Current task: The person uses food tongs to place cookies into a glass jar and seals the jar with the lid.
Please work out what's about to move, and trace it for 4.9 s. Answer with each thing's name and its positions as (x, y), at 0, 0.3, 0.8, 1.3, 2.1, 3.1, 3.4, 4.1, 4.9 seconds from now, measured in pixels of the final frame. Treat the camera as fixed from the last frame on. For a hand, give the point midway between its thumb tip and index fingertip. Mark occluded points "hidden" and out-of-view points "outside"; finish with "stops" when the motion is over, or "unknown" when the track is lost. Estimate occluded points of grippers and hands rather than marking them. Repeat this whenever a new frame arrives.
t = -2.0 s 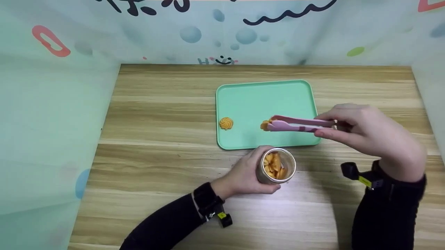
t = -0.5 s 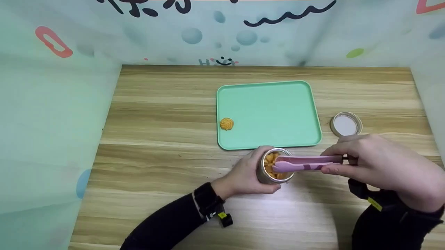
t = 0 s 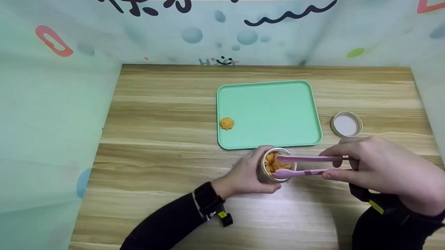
pink-tipped metal food tongs: (334, 166) (334, 162) (325, 140) (285, 119) (262, 119) (272, 118) (292, 119) (323, 126) (336, 163)
round swirled golden cookie: (227, 124) (227, 124) (227, 124) (227, 124) (227, 122) (240, 117) (256, 114) (272, 121) (280, 162)
right hand: (321, 165) (322, 162) (316, 140) (277, 118) (252, 117) (263, 115) (283, 116) (313, 126) (323, 162)

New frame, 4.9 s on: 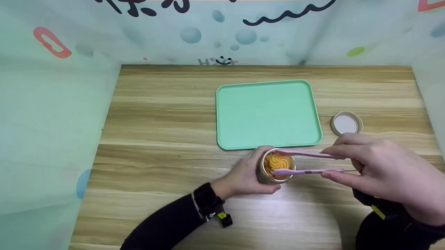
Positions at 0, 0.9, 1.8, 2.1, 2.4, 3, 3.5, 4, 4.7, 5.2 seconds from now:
pink-tipped metal food tongs: (335, 164) (334, 164) (346, 152) (363, 141) (374, 137) (373, 133) stops
round silver jar lid: (346, 124) (346, 124) (346, 124) (346, 124) (346, 124) (346, 124) (346, 124) (343, 123) (320, 124) (282, 161)
right hand: (322, 163) (318, 163) (333, 148) (353, 130) (369, 126) (372, 127) (360, 113) (334, 117) (314, 116) (283, 159)

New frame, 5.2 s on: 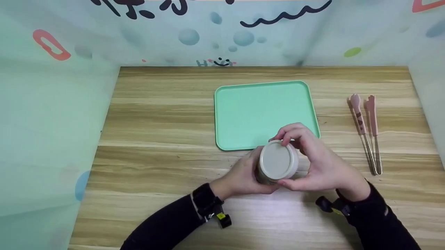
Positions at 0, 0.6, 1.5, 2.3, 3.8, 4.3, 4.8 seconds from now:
right hand: (281, 159) (273, 161) (285, 165) (270, 159) (269, 164) stops

